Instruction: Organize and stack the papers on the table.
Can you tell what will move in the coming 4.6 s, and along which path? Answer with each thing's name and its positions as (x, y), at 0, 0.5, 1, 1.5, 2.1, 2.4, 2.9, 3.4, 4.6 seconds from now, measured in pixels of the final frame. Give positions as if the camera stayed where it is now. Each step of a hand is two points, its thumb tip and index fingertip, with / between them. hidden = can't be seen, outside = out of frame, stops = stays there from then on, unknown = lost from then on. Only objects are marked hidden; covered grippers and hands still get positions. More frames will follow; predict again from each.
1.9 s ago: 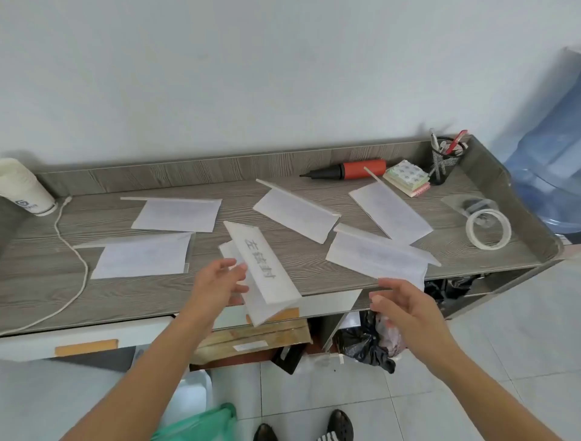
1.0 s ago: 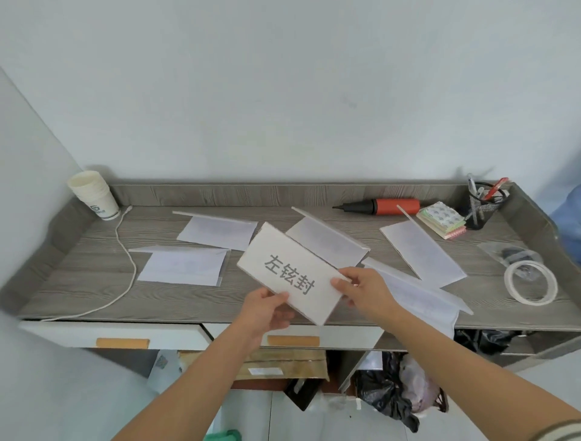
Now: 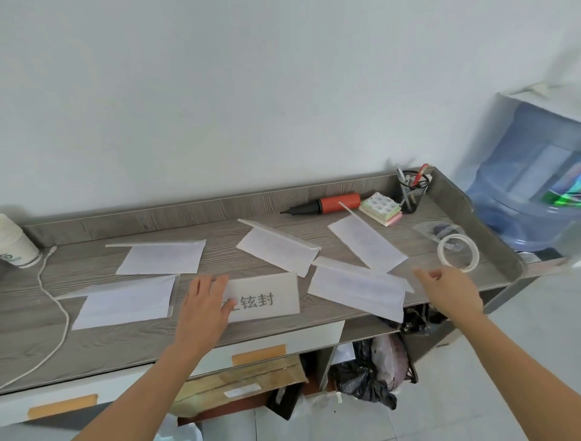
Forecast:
folded name card 左铉封: (257, 297) (253, 300) (243, 312) hidden hidden hidden hidden hidden hidden
folded name card 余世芬: (360, 287) (374, 275) (248, 272) (242, 299) (248, 292) (251, 288) (253, 296) hidden hidden
folded name card 李国杰: (279, 247) (279, 247) (279, 247) (279, 247) (271, 244) (271, 225) (248, 266) (254, 284) (251, 286)
left hand: (232, 304)/(224, 280) (231, 300)/(226, 275) (185, 274)/(200, 274) (198, 295)/(201, 303) (220, 287)/(215, 269) (217, 287)/(207, 264) (169, 267)/(194, 261) (204, 267)/(198, 258) (205, 265)/(211, 266)
right hand: (416, 268)/(426, 289) (424, 285)/(418, 290) (303, 266)/(300, 274) (294, 288)/(305, 304) (308, 241)/(306, 257) (301, 228)/(297, 230) (293, 259)/(283, 256) (299, 275)/(308, 259) (402, 234)/(394, 235)

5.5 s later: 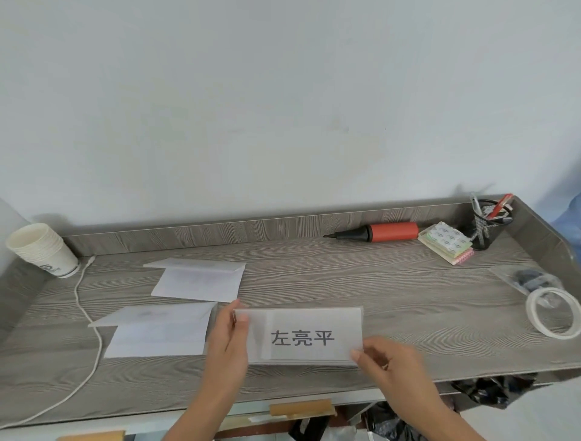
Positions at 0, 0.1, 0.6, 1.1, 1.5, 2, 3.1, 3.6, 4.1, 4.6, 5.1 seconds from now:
folded name card 李杰: (158, 329) (158, 329) (158, 329) (167, 328) (203, 288) (298, 284) (300, 331) (297, 332) (297, 332) hidden hidden
folded name card 张春源: (199, 279) (199, 279) (199, 279) (199, 279) (199, 279) (199, 279) (199, 277) (237, 228) (292, 258) (299, 327) (299, 323)
left hand: (242, 310)/(246, 296) (245, 313)/(247, 298) (216, 306)/(206, 288) (148, 337)/(163, 317) (190, 306)/(204, 277) (223, 279)/(206, 240) (202, 261)/(205, 266) (242, 251)/(249, 239) (250, 282)/(257, 272) (238, 318)/(241, 311) (258, 294)/(250, 278)
right hand: (353, 354)/(350, 356) (357, 350)/(360, 331) (338, 328)/(354, 280) (299, 319)/(305, 292) (256, 270)/(256, 290) (347, 283)/(335, 264) (352, 309)/(346, 285) (334, 247)/(324, 256) (364, 271)/(363, 254) (356, 319)/(361, 319) (337, 304)/(350, 275)

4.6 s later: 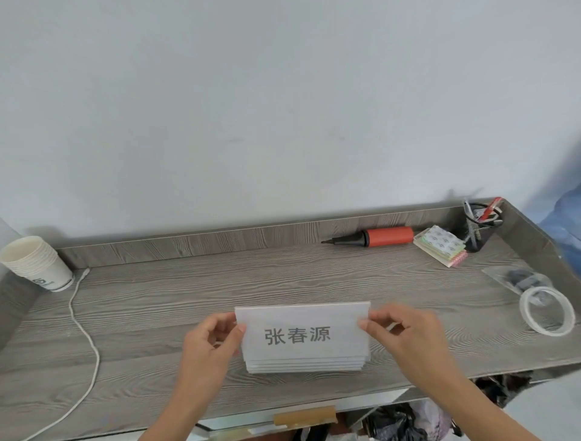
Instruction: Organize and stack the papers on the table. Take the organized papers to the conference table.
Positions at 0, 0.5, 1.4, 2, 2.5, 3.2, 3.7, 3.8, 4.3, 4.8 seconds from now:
folded name card 张春源: (302, 334) (301, 330) (346, 372) outside hidden hidden hidden hidden hidden hidden
left hand: (242, 327)/(245, 320) (261, 302)/(253, 286) (304, 318)/(304, 310) outside unknown
right hand: (359, 324)/(364, 324) (340, 309)/(352, 280) (413, 338)/(407, 329) outside unknown

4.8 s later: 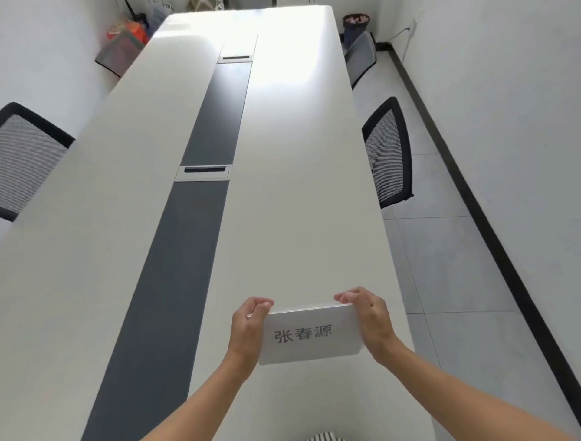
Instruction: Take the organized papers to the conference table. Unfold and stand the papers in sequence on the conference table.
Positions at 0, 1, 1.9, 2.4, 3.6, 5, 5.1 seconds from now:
folded name card 左亮平: hidden hidden hidden hidden hidden (304, 287) (305, 271)
folded name card 李杰: hidden (311, 310) (311, 310) (311, 310) (310, 312) (203, 310) (191, 307)
folded name card 张春源: (308, 334) (283, 268) (182, 232) (189, 231) (177, 228) stops
left hand: (269, 304)/(277, 307) (232, 239)/(238, 244) (149, 320)/(134, 315) (150, 323)/(135, 317) (257, 306)/(262, 291) (145, 326)/(160, 310) (132, 330)/(144, 313)
right hand: (347, 297)/(338, 307) (309, 261)/(311, 255) (184, 230)/(186, 223) (193, 231)/(198, 215) (333, 307)/(332, 289) (335, 279)/(335, 265) (337, 260)/(340, 256)

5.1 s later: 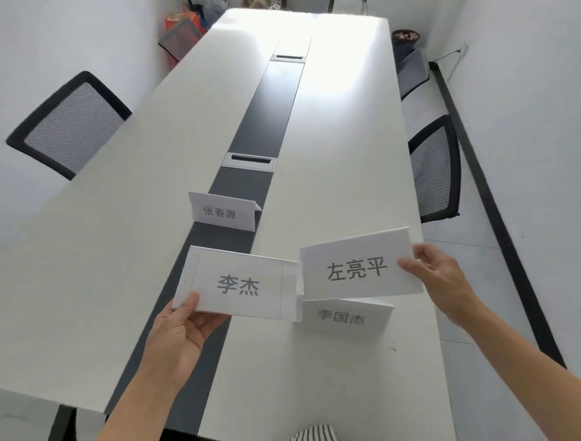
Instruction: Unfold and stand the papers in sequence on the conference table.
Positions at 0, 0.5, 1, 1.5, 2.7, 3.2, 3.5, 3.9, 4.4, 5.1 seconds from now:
folded name card 左亮平: (360, 266) (300, 380) outside hidden outside outside outside outside outside (28, 44)
folded name card 李杰: (238, 284) outside hidden hidden outside outside outside outside outside (35, 32)
left hand: (196, 292)/(207, 279) outside unknown
right hand: (395, 261)/(397, 257) (347, 340)/(338, 352) outside outside outside outside outside outside outside (28, 64)/(36, 69)

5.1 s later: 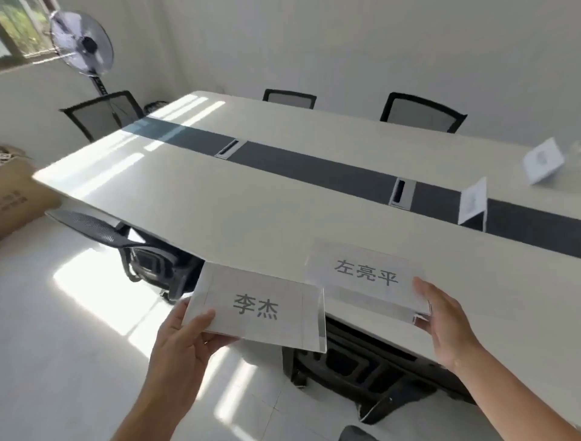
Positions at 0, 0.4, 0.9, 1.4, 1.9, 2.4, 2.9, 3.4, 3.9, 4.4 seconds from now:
folded name card 左亮平: (367, 275) (386, 232) (385, 221) (386, 224) (387, 201) (390, 200) (390, 200) hidden hidden hidden
folded name card 李杰: (256, 306) (297, 244) (316, 227) (329, 225) (317, 232) (326, 229) (286, 217) (97, 270) outside outside
left hand: (212, 314)/(219, 297) (265, 240)/(270, 233) (293, 221)/(296, 218) (309, 217)/(310, 218) (295, 227)/(299, 223) (304, 226)/(308, 221) (260, 218)/(264, 214) (43, 289)/(55, 277) outside outside
right hand: (412, 282)/(399, 285) (412, 243)/(414, 246) (404, 240)/(410, 230) (395, 231)/(399, 219) (398, 205)/(399, 197) (392, 216)/(397, 193) (327, 197)/(326, 201) (142, 248)/(150, 257) outside/(17, 274) outside

